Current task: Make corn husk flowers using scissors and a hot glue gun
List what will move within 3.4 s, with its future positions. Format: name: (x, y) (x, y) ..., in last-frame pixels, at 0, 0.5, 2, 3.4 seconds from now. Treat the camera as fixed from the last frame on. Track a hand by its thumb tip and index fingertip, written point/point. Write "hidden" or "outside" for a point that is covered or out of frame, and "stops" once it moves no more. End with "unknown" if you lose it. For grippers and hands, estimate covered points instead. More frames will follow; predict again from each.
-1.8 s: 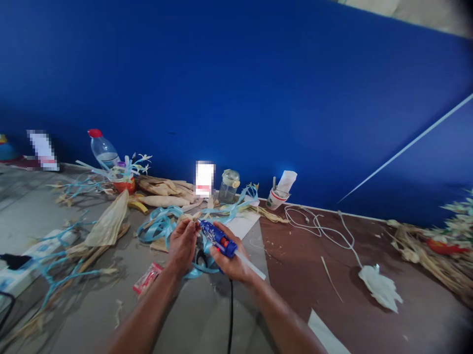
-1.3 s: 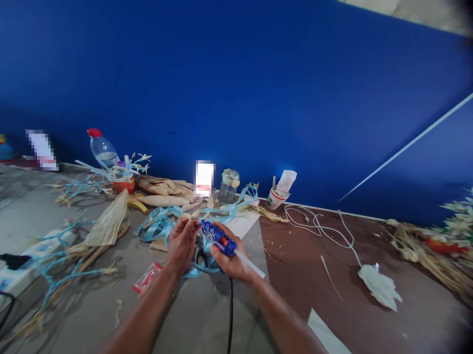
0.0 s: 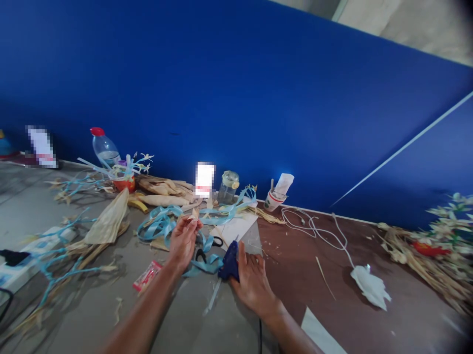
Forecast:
small corn husk flower: (194, 215) (199, 220) (206, 222) (206, 226)
left hand: (197, 221)/(193, 219) (201, 223)/(198, 221) (206, 226)/(202, 217) (205, 226)/(204, 226)
right hand: (236, 276)/(238, 242) (225, 241)/(218, 230) (210, 219)/(207, 225) (209, 231)/(206, 228)

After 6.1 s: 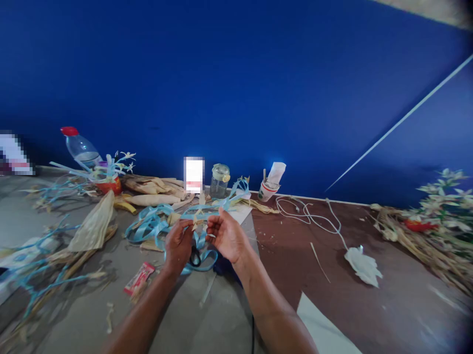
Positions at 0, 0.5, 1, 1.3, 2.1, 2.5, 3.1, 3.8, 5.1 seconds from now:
small corn husk flower: (198, 224) (199, 226) (198, 226) (192, 223) (189, 222) (189, 220) (184, 217) (175, 215) (163, 211)
left hand: (193, 227)/(194, 225) (196, 229)/(199, 227) (196, 228)/(197, 226) (192, 226)/(191, 223) (192, 225)/(192, 223) (189, 220)/(190, 224) (187, 219)/(186, 222) (179, 216)/(175, 219) (168, 213)/(163, 215)
right hand: (218, 207)/(213, 220) (204, 224)/(207, 227) (209, 218)/(211, 224) (217, 208)/(214, 220) (213, 216)/(217, 221) (219, 210)/(221, 215) (217, 212)/(219, 217) (202, 221)/(199, 221) (175, 258)/(176, 253)

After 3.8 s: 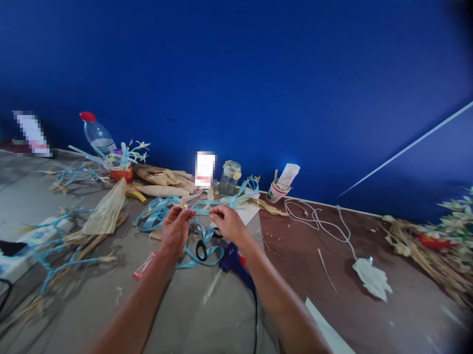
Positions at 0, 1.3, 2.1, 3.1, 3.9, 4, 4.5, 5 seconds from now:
small corn husk flower: (186, 207) (174, 202) (178, 202) (183, 205) (186, 205) (187, 204) (190, 206) (200, 215)
small yellowish husk scrap: hidden hidden (206, 223) (190, 266) stops
narrow corn husk petal: (211, 195) (211, 195) (211, 195) (211, 195) (209, 193) (211, 192) (211, 197) (198, 203)
left hand: (190, 209)/(185, 211) (178, 205)/(174, 206) (179, 206)/(177, 206) (184, 208)/(183, 208) (187, 209)/(186, 209) (187, 209)/(186, 209) (192, 210)/(190, 211) (200, 218)/(203, 222)
right hand: (211, 216)/(209, 216) (182, 250)/(183, 245) (202, 217)/(207, 222) (201, 242)/(197, 246) (208, 202)/(206, 204) (213, 194)/(211, 194) (210, 203)/(215, 205) (200, 205)/(199, 207)

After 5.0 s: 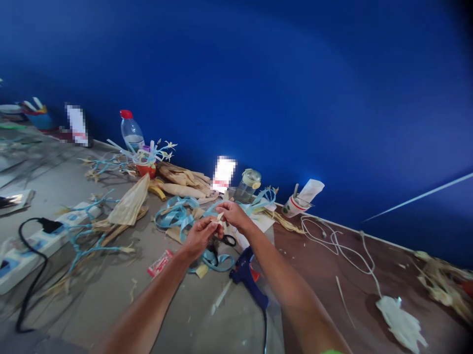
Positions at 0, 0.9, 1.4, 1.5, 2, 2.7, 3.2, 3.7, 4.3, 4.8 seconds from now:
small corn husk flower: (218, 220) (194, 257) (189, 247) (189, 242) (204, 214) (221, 227) (219, 224) (217, 216) (221, 227) (224, 227)
large pale corn husk sheet: (131, 203) (131, 203) (155, 191) (186, 185) (226, 223) (236, 236) (241, 232) (252, 220) (244, 227) (248, 227)
narrow corn husk petal: (215, 206) (221, 215) (224, 219) stops
left hand: (218, 223)/(220, 227) (192, 250)/(190, 255) (187, 242)/(189, 250) (188, 238)/(191, 250) (209, 221)/(209, 219) (224, 231)/(220, 231) (221, 228)/(219, 228) (213, 217)/(213, 218) (224, 233)/(224, 231) (225, 233)/(226, 230)
right hand: (216, 209)/(215, 211) (156, 196)/(151, 196) (165, 179)/(162, 183) (188, 177)/(189, 176) (227, 217)/(229, 199) (246, 221)/(244, 217) (254, 219)/(250, 214) (263, 214)/(260, 211) (249, 219)/(248, 216) (252, 219)/(251, 216)

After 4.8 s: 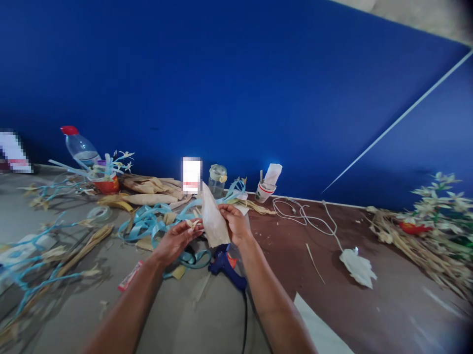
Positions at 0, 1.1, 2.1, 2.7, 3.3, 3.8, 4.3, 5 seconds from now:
small corn husk flower: (192, 225) (176, 211) (172, 207) (175, 206) (188, 221) (194, 225) (193, 226) (198, 229)
large pale corn husk sheet: (214, 219) (237, 209) (222, 215) (220, 213) (206, 214) (215, 212) (213, 217) (215, 218)
left hand: (194, 230)/(195, 227) (176, 217)/(176, 217) (177, 215)/(173, 214) (176, 214)/(175, 215) (190, 225)/(188, 223) (197, 231)/(195, 231) (197, 227)/(195, 229) (202, 232)/(199, 233)
right hand: (219, 211)/(219, 209) (243, 201)/(243, 199) (230, 207)/(226, 205) (227, 207)/(225, 205) (216, 218)/(216, 205) (219, 210)/(219, 206) stops

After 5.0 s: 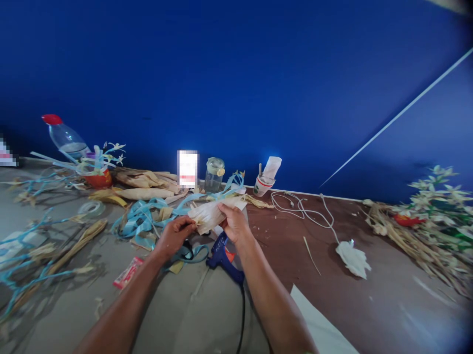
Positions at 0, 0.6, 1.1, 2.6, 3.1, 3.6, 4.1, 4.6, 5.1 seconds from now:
small corn husk flower: (194, 224) (197, 225) (196, 224) (180, 213) (177, 211) (176, 212) (178, 213) (180, 219) (175, 216)
large pale corn husk sheet: (212, 213) (212, 214) (211, 210) (190, 194) (187, 191) (188, 191) (188, 190) (197, 193) (189, 191)
black-handled scissors: (191, 240) (191, 240) (191, 240) (182, 245) (191, 229) (206, 211) (212, 206) (201, 211) (189, 220)
light blue ribbon: (140, 220) (140, 220) (140, 220) (140, 220) (140, 220) (176, 238) (184, 229) (187, 239) (185, 238)
left hand: (199, 227)/(196, 228) (200, 229)/(196, 226) (199, 227)/(196, 226) (181, 214)/(179, 215) (178, 214)/(175, 214) (177, 213)/(174, 213) (179, 214)/(175, 215) (182, 220)/(180, 220) (174, 220)/(170, 220)
right hand: (218, 204)/(219, 202) (219, 204)/(220, 203) (220, 201)/(219, 203) (195, 245)/(195, 239) (197, 232)/(201, 219) (211, 219)/(209, 208) (217, 208)/(214, 202) (206, 219)/(209, 202) (188, 226)/(188, 214)

